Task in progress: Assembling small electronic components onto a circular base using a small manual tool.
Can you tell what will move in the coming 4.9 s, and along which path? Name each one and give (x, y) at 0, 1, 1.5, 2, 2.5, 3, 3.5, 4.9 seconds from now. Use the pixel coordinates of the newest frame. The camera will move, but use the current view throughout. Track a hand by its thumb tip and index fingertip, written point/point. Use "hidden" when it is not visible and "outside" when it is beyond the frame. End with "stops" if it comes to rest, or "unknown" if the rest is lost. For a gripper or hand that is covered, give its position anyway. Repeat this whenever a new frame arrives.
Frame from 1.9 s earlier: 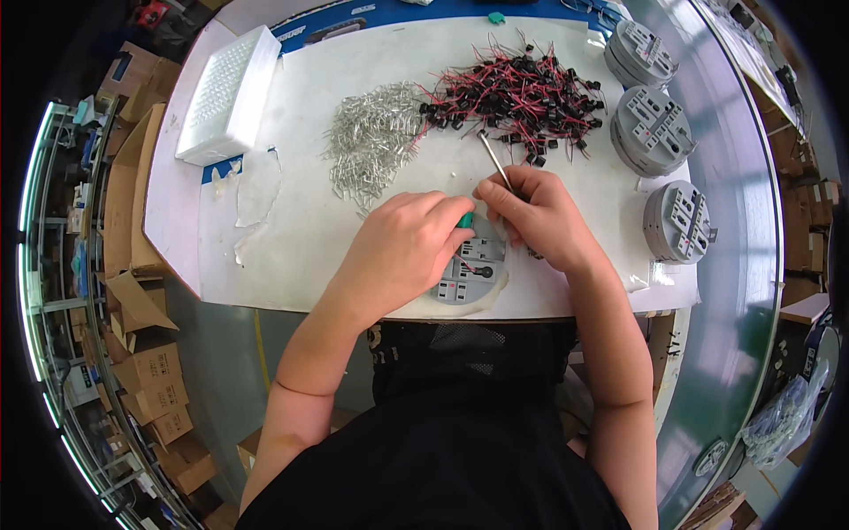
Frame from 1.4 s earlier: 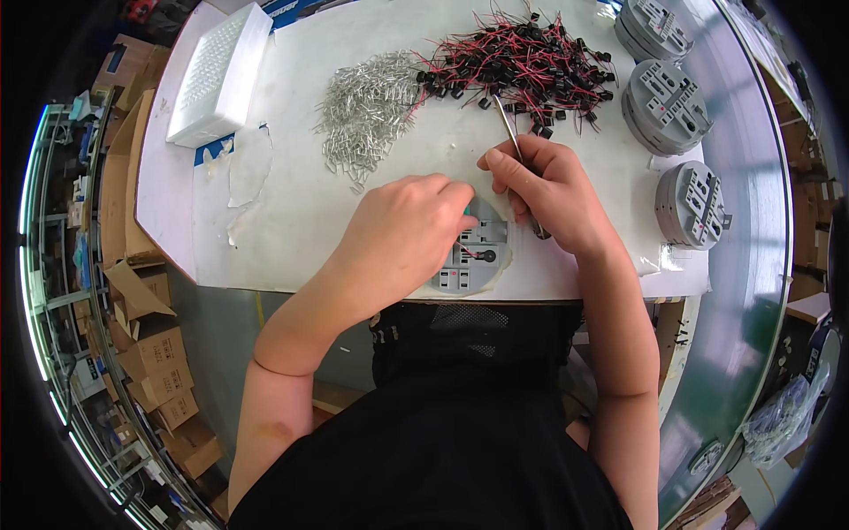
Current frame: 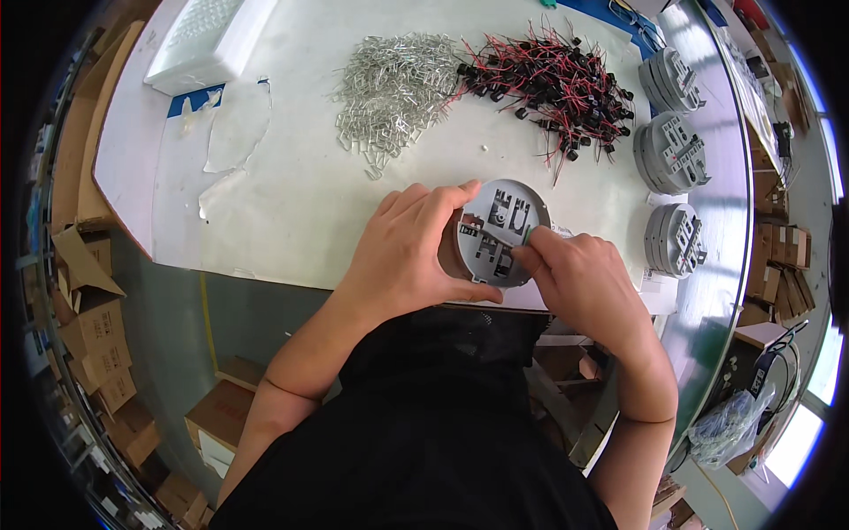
small metal screwdriver: (513, 242) (502, 243) (507, 244) (503, 244) (500, 242) (491, 244) (491, 241) (712, 241)
round gray plastic base: (501, 233) (500, 233) (499, 234) (501, 234) (500, 234) (500, 234) (500, 236) (740, 343)
round gray plastic base: (682, 240) (682, 240) (682, 240) (682, 240) (682, 240) (682, 240) (682, 240) (663, 231)
left hand: (493, 294)/(475, 185) (493, 294)/(479, 187) (494, 294)/(481, 191) (491, 293)/(481, 194) (490, 293)/(479, 193) (496, 297)/(478, 189) (496, 294)/(480, 188) (440, 233)/(449, 209)
right hand: (518, 255)/(543, 265) (510, 258)/(531, 265) (519, 261)/(538, 269) (514, 258)/(532, 264) (511, 255)/(530, 263) (514, 256)/(538, 270) (514, 253)/(536, 266) (697, 240)/(692, 257)

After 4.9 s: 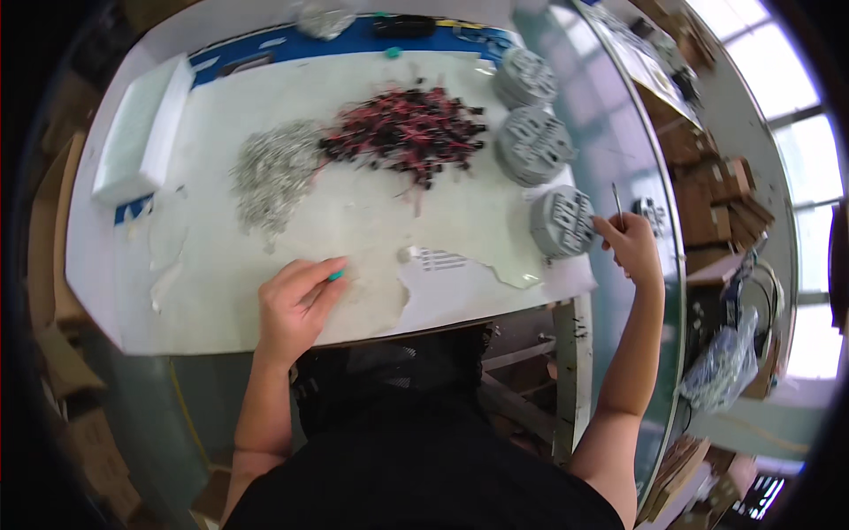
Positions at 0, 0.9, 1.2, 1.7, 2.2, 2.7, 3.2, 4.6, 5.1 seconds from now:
small metal screwdriver: (618, 209) (428, 219) (456, 218) (483, 187) (507, 179) (474, 249) (463, 276) (399, 280) (445, 271)
round gray plastic base: (569, 220) (381, 268) (379, 266) (224, 293) stops
round gray plastic base: hidden hidden hidden (408, 278) (413, 283) (385, 295) (385, 295) (384, 277) (385, 273)
small green connector: (336, 276) (342, 217) (333, 221) (175, 256) (398, 231) (386, 262) hidden (364, 218) (364, 218)
black buzzer with red wires: hidden hidden hidden hidden (471, 201) (421, 262) (413, 292) hidden (420, 291)
left hand: (340, 284)/(340, 262) (388, 316)/(349, 208) (384, 322)/(334, 208) (247, 324)/(165, 243) (420, 332)/(408, 232) (408, 280)/(398, 249) (397, 298)/(389, 288) (388, 300)/(390, 281) (399, 286)/(391, 279)
right hand: (601, 215)/(605, 232) (417, 246)/(440, 256) (426, 248)/(443, 265) (455, 206)/(466, 208) (469, 212)/(472, 196) (427, 274)/(428, 253) (419, 298)/(421, 278) (424, 294)/(425, 289) (431, 299)/(430, 280)

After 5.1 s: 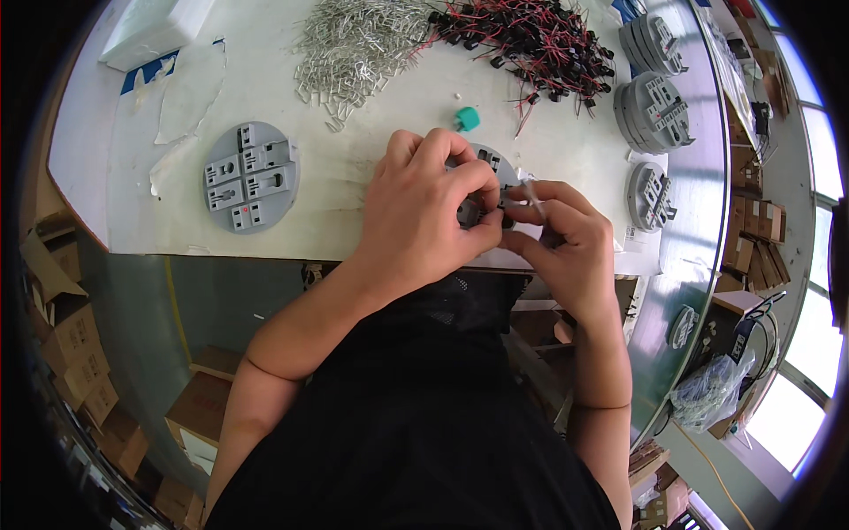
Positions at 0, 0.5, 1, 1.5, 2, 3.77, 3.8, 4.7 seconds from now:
small metal screwdriver: (539, 208) (620, 242) (621, 192) (415, 41) (501, 55) (497, 113) (499, 111) (479, 120)
round gray plastic base: (483, 192) (484, 192) (466, 201) stops
small green connector: (467, 118) (467, 118) (466, 119) (447, 135) (397, 228) (440, 171) stops
left hand: (483, 211)/(480, 201) (480, 212)/(478, 197) (466, 130)/(467, 106) (443, 147)/(452, 122) (412, 244)/(410, 208) (433, 190)/(445, 153) stops
right hand: (513, 234)/(519, 213) (613, 221)/(559, 234) (584, 167)/(542, 185) (415, 63)/(404, 43) (476, 85)/(476, 80) (486, 153)/(504, 146) (486, 149)/(505, 142) (475, 153)/(493, 159)

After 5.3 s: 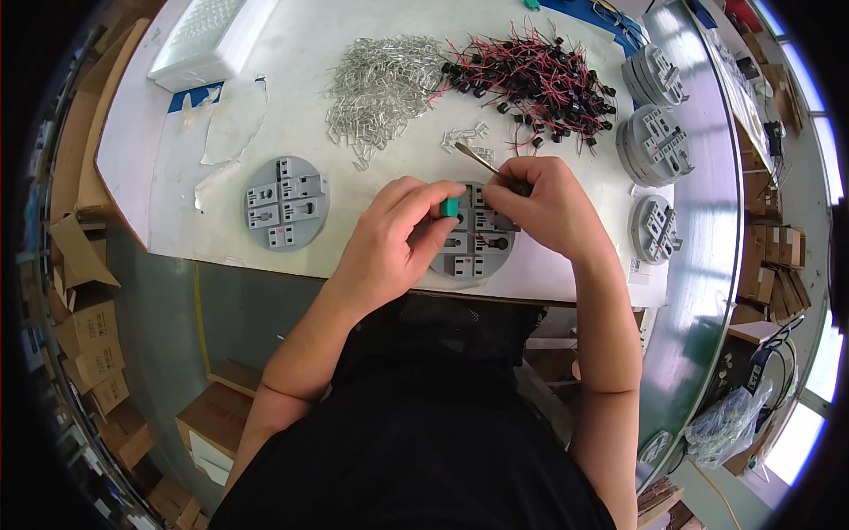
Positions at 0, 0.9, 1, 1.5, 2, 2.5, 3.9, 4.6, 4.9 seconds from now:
small metal screwdriver: (488, 166) (532, 149) (554, 150) (595, 171) (501, 242) (490, 243) (473, 234) (513, 243) (559, 310)
round gray plastic base: (472, 235) (481, 239) (477, 239) (481, 231) (487, 231) (476, 227) (460, 228) (513, 233) (711, 278)
small green connector: (450, 207) (478, 230) (481, 233) (498, 248) (518, 236) (516, 234) hidden hidden hidden
left hand: (446, 223)/(457, 189) (475, 213)/(487, 187) (473, 212)/(487, 164) (478, 279)/(491, 175) (464, 287)/(464, 175) (472, 289)/(466, 178) (474, 289)/(465, 177) (439, 263)/(457, 189) (443, 239)/(463, 217)
right hand: (486, 191)/(495, 197) (522, 161)/(508, 182) (550, 152)/(523, 172) (604, 174)/(564, 182) (521, 258)/(529, 256) (504, 247)/(537, 264) (497, 246)/(527, 259) (496, 275)/(520, 244) (567, 256)/(602, 235)

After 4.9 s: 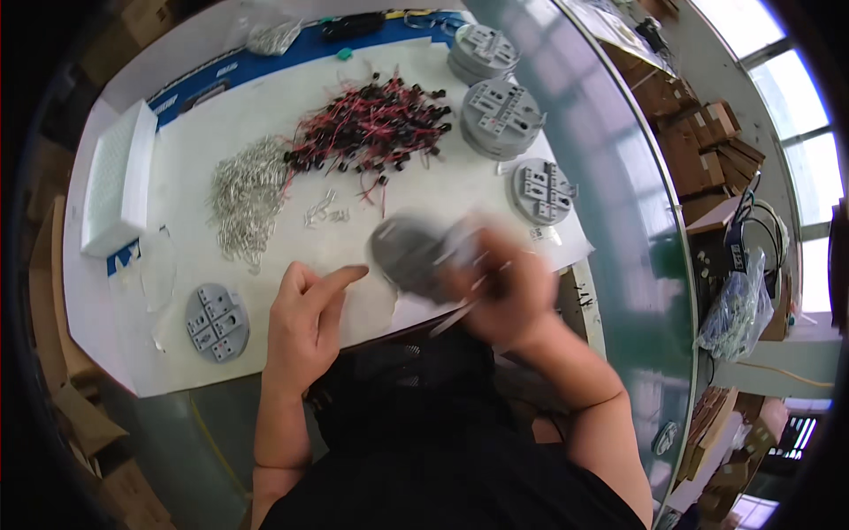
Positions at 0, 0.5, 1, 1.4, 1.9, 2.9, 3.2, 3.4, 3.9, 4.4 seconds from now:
small metal screwdriver: (459, 315) (625, 175) (469, 249) (393, 160) (447, 173) (449, 252) (418, 276) (397, 292) (409, 335) (468, 274)
round gray plastic base: (417, 256) (633, 170) (560, 250) stops
round gray plastic base: (541, 192) (541, 192) (403, 274) (358, 294) (362, 286) stops
small green connector: hidden (323, 293) (320, 252) (335, 255) (340, 254) (336, 291) hidden hidden hidden hidden
black buzzer with red wires: hidden hidden hidden (398, 175) (420, 199) (394, 271) (401, 282) hidden hidden hidden
left hand: (343, 298)/(348, 274) (332, 296)/(330, 279) (385, 321)/(337, 244) (377, 331)/(349, 248) (383, 325)/(353, 247) (358, 296)/(349, 290) (362, 300)/(355, 299) (374, 299)/(359, 297) (385, 289)/(359, 288) (381, 283)/(357, 284)
right hand: (447, 264)/(465, 231) (612, 166)/(615, 182) (450, 252)/(464, 258) (405, 180)/(400, 171) (420, 203)/(410, 194) (394, 280)/(390, 261) (414, 284)/(407, 273) (417, 282)/(406, 275) (410, 310)/(404, 298) (422, 250)/(419, 284)

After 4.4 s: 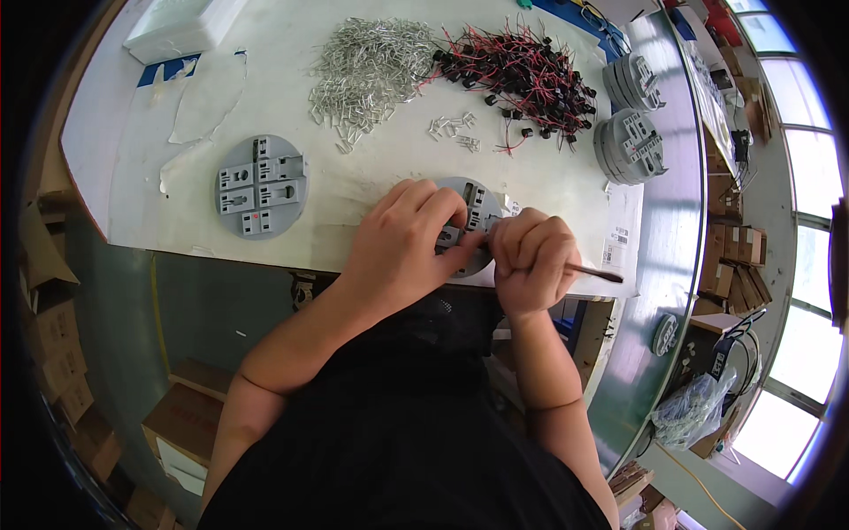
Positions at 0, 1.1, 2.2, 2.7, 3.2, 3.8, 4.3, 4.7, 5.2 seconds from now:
small metal screwdriver: (584, 270) (481, 106) (464, 135) (512, 153) (496, 166) (491, 173) (498, 175) (494, 169) (485, 170)
small green connector: hidden (397, 201) (402, 200) (427, 168) (426, 170) (426, 172) (423, 176) stops
left hand: (469, 232)/(451, 222) (423, 213)/(420, 199) (424, 214)/(422, 200) (433, 217)/(449, 174) (438, 225)/(449, 171) (440, 227)/(448, 173) (432, 206)/(438, 168) (425, 192)/(432, 159) (426, 192)/(435, 161)
right hand: (561, 229)/(522, 255) (464, 132)/(465, 120) (481, 156)/(473, 136) (486, 184)/(488, 176) (492, 185)/(502, 186) (483, 192)/(494, 192) (483, 191)/(488, 192) (471, 193)/(481, 195) (471, 201)/(479, 195)

